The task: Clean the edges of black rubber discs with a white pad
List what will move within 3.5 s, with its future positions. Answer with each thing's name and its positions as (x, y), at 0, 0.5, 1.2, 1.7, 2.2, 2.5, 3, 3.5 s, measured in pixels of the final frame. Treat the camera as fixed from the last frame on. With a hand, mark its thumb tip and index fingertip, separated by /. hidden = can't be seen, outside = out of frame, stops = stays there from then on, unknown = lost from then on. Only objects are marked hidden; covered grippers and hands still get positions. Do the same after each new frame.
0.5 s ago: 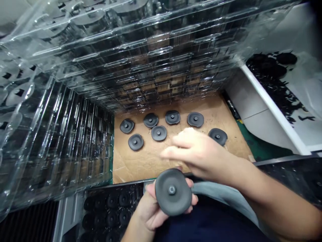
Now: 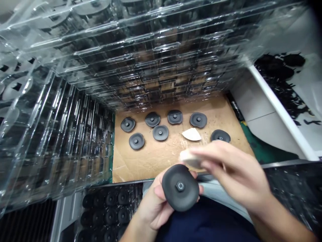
black rubber disc: (180, 188) (173, 179) (166, 169) (172, 177) (182, 195) (171, 185) (167, 176) (165, 195)
white wedge-shaped pad: (191, 159) (170, 172) (158, 184) (187, 177) (156, 179) (166, 157) stops
right hand: (195, 164)/(181, 158) (186, 184)/(166, 179) (173, 195)/(155, 185) (194, 178)/(178, 173) (181, 173)/(159, 177) (170, 152)/(163, 151) (188, 157)/(180, 155) (171, 204)/(164, 193)

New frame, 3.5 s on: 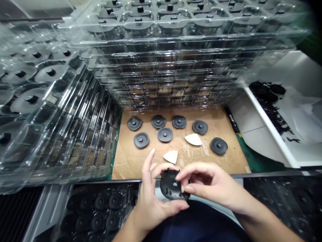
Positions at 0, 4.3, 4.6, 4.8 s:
black rubber disc: hidden (261, 109) (192, 174) (170, 181)
right hand: (182, 191)/(174, 182) (245, 130)/(251, 76) (193, 190)/(192, 151) (171, 198)/(166, 160)

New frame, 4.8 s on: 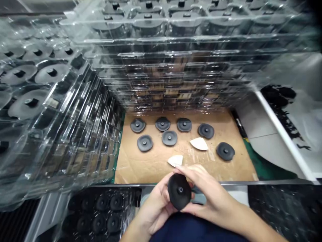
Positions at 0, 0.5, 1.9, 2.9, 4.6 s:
black rubber disc: (180, 191) (149, 172) hidden (167, 170) (190, 169)
white wedge-shaped pad: (176, 161) (172, 168) (195, 173) (186, 158) (212, 159)
left hand: (171, 191)/(183, 173) (139, 175)/(148, 161) unknown
right hand: (181, 209)/(176, 169) (177, 168)/(171, 164) (209, 179)/(190, 175) (183, 163)/(175, 158) (213, 164)/(203, 161)

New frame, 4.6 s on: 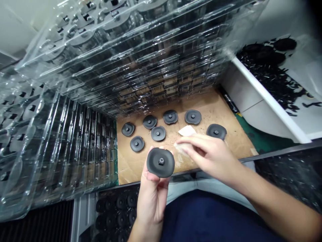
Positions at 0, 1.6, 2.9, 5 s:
black rubber disc: (161, 162) hidden (151, 169) (154, 181)
white wedge-shaped pad: (182, 147) (152, 183) (149, 184) (175, 150)
right hand: (183, 152)/(175, 151) (153, 182)/(144, 186) (146, 177)/(136, 174) (178, 153)/(166, 152)

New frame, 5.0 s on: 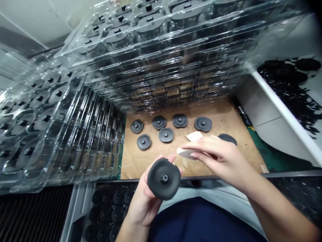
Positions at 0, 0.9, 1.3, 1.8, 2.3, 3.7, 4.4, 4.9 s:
black rubber disc: (164, 179) (159, 163) (166, 173) (170, 172) (168, 169) hidden (176, 175) (171, 174)
white wedge-shaped pad: (187, 153) (141, 170) (163, 160) (194, 155) (177, 161) (166, 192) (169, 182) (185, 159)
left hand: (153, 187)/(164, 157) (159, 178)/(159, 155) (160, 177)/(163, 153) (161, 177)/(165, 154) (167, 175)/(161, 152) unknown
right hand: (190, 156)/(177, 153) (160, 182)/(144, 173) (184, 158)/(166, 161) (196, 159)/(187, 152) (185, 160)/(173, 157) (168, 196)/(156, 197) (188, 185)/(165, 190) (188, 157)/(181, 153)

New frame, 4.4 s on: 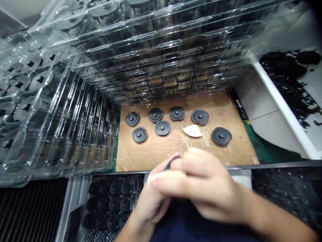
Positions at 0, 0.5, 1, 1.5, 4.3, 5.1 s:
black rubber disc: (171, 168) (166, 167) (152, 167) (149, 174) hidden hidden
white wedge-shaped pad: (164, 175) (181, 152) (180, 154) (171, 151) hidden (171, 148)
left hand: (178, 176)/(178, 157) (163, 174)/(161, 149) (143, 173)/(146, 149) (131, 183)/(145, 151) unknown
right hand: (183, 178)/(159, 183) (184, 151)/(178, 146) (180, 152)/(172, 148) (179, 154)/(169, 151) unknown

